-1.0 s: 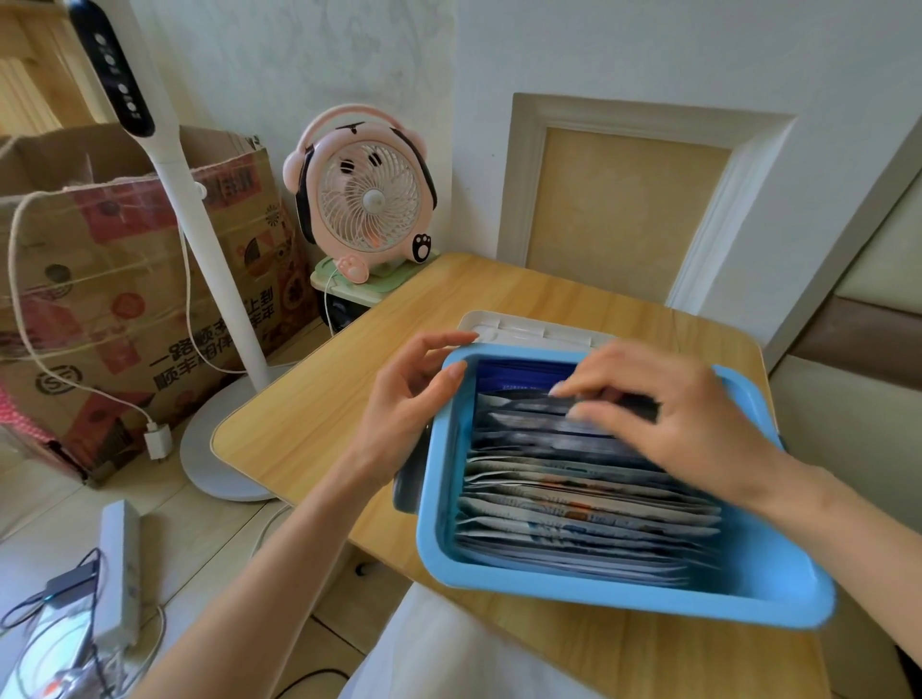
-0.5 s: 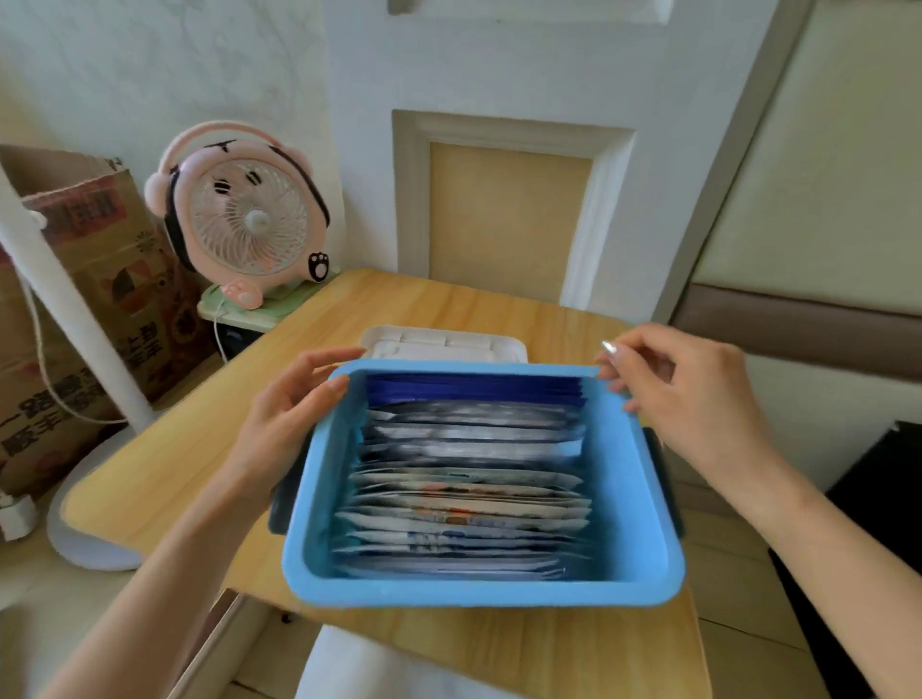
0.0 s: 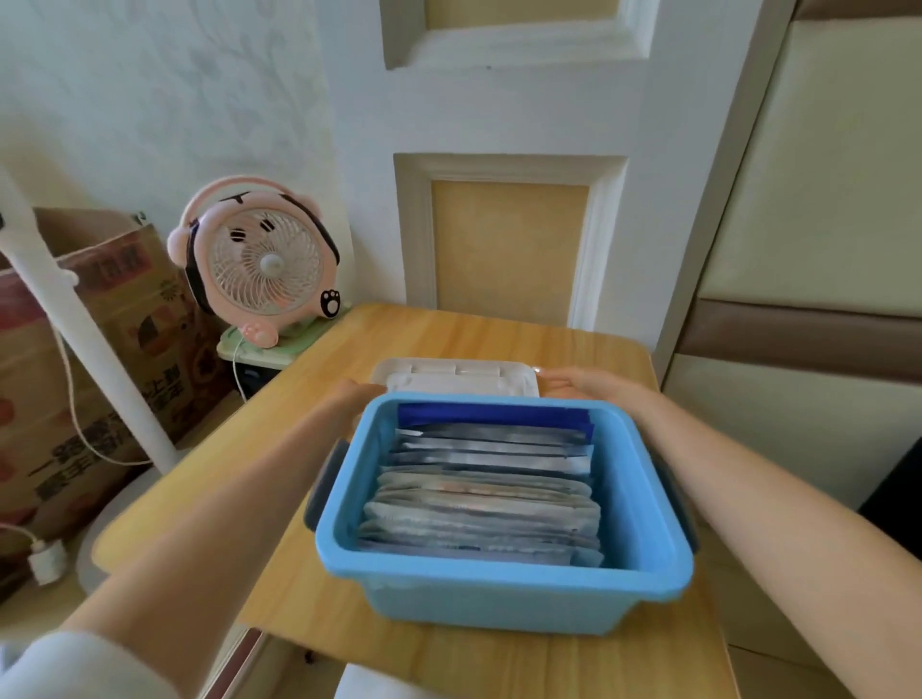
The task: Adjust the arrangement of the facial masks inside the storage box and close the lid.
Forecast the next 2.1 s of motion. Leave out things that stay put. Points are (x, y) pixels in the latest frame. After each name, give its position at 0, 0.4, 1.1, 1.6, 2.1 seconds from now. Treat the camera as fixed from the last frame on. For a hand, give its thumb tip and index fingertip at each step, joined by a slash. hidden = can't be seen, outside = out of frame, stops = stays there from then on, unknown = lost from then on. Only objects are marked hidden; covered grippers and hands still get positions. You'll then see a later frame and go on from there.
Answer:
blue plastic storage box: (497, 512) (497, 512) (497, 512) (495, 570) (477, 421)
white box lid with gray handle: (455, 379) (501, 342) (497, 469) (498, 475) (477, 359)
left hand: (390, 392)/(379, 401) (376, 344)/(386, 320) (383, 441)/(392, 388) (383, 484)/(373, 448) (388, 366)/(389, 351)
right hand: (534, 387)/(531, 396) (613, 362)/(603, 336) (620, 479)/(581, 422) (627, 509)/(651, 453) (569, 371)/(559, 351)

